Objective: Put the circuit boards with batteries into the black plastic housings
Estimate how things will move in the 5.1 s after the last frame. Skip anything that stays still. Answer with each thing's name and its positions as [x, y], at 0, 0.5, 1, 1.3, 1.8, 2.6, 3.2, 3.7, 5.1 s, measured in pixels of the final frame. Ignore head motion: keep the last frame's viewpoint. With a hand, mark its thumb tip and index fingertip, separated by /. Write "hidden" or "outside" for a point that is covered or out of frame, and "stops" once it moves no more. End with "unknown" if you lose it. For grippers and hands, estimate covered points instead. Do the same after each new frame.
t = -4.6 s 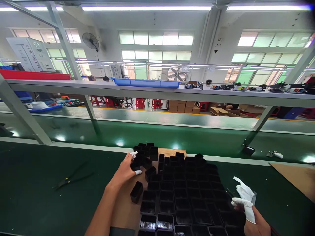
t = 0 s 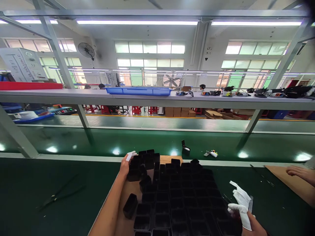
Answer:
green circuit board with white padding and wired black cover: [212, 153] [212, 153] [212, 153] [212, 153] [212, 153] [212, 153] [212, 153] [189, 153] [171, 147]
left hand: [130, 152]/[135, 152] [146, 150]/[144, 147] [161, 155]/[155, 151] [160, 156]/[155, 151] [161, 155]/[155, 151] [160, 155]/[155, 151] [162, 153]/[159, 147] [172, 153]/[169, 150] [157, 149]/[154, 147]

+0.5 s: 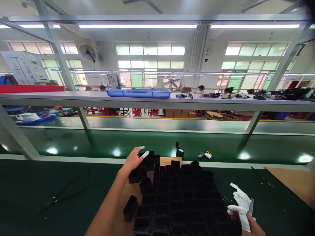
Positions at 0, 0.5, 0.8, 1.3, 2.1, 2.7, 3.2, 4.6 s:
green circuit board with white padding and wired black cover: [206, 155] [206, 155] [206, 155] [206, 155] [206, 155] [206, 155] [188, 156] [170, 150]
left hand: [147, 151]/[145, 148] [161, 157]/[156, 152] [161, 158]/[156, 152] [161, 156]/[155, 153] [161, 156]/[156, 153] [163, 155]/[159, 149] [172, 154]/[170, 151] [158, 151]/[155, 149]

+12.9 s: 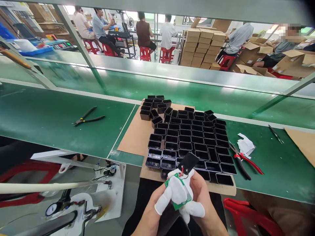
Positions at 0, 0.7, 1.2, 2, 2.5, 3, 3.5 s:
green circuit board with white padding and wired black cover: [180, 190] [206, 220] [196, 221] [177, 223] [173, 224] [171, 221] [172, 219]
black plastic housing: [169, 220] [159, 199] [157, 208] [162, 214] [160, 215] [159, 214] [160, 212]
left hand: [173, 185]/[184, 180] [143, 183]/[162, 183] [173, 203]/[152, 202] [159, 199]/[154, 211] [166, 203]/[155, 211] [170, 210]/[153, 211] [176, 231]/[157, 210]
right hand: [190, 220]/[178, 177] [216, 207]/[197, 200] unknown

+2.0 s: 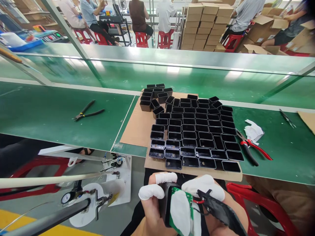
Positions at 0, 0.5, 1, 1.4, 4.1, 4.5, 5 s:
left hand: [163, 189]/[159, 200] [170, 193]/[159, 201] [174, 199]/[157, 200] [182, 220]/[161, 199] [163, 195]/[160, 195] [171, 200]/[163, 198] [170, 202]/[162, 198]
right hand: outside/[191, 201] outside/[191, 197] outside/[185, 198] [174, 235]/[185, 197] unknown

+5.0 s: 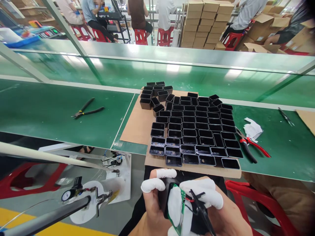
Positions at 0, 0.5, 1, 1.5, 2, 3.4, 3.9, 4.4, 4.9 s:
green circuit board with white padding and wired black cover: [177, 206] [176, 205] [177, 202] [178, 201] [177, 199] [175, 199] [184, 209] [193, 220] [182, 209]
black plastic housing: [165, 197] [164, 196] [166, 195] [166, 194] [166, 193] [165, 193] [168, 195] [172, 198] hidden
left hand: [171, 197]/[163, 193] [180, 202]/[162, 192] [186, 213]/[162, 190] [182, 205]/[164, 189] [180, 202]/[165, 189] [186, 207]/[164, 190] unknown
right hand: [180, 224]/[187, 192] outside/[179, 189] [178, 213]/[188, 192] [177, 209]/[186, 192] [175, 207]/[183, 191] [173, 209]/[180, 192] unknown

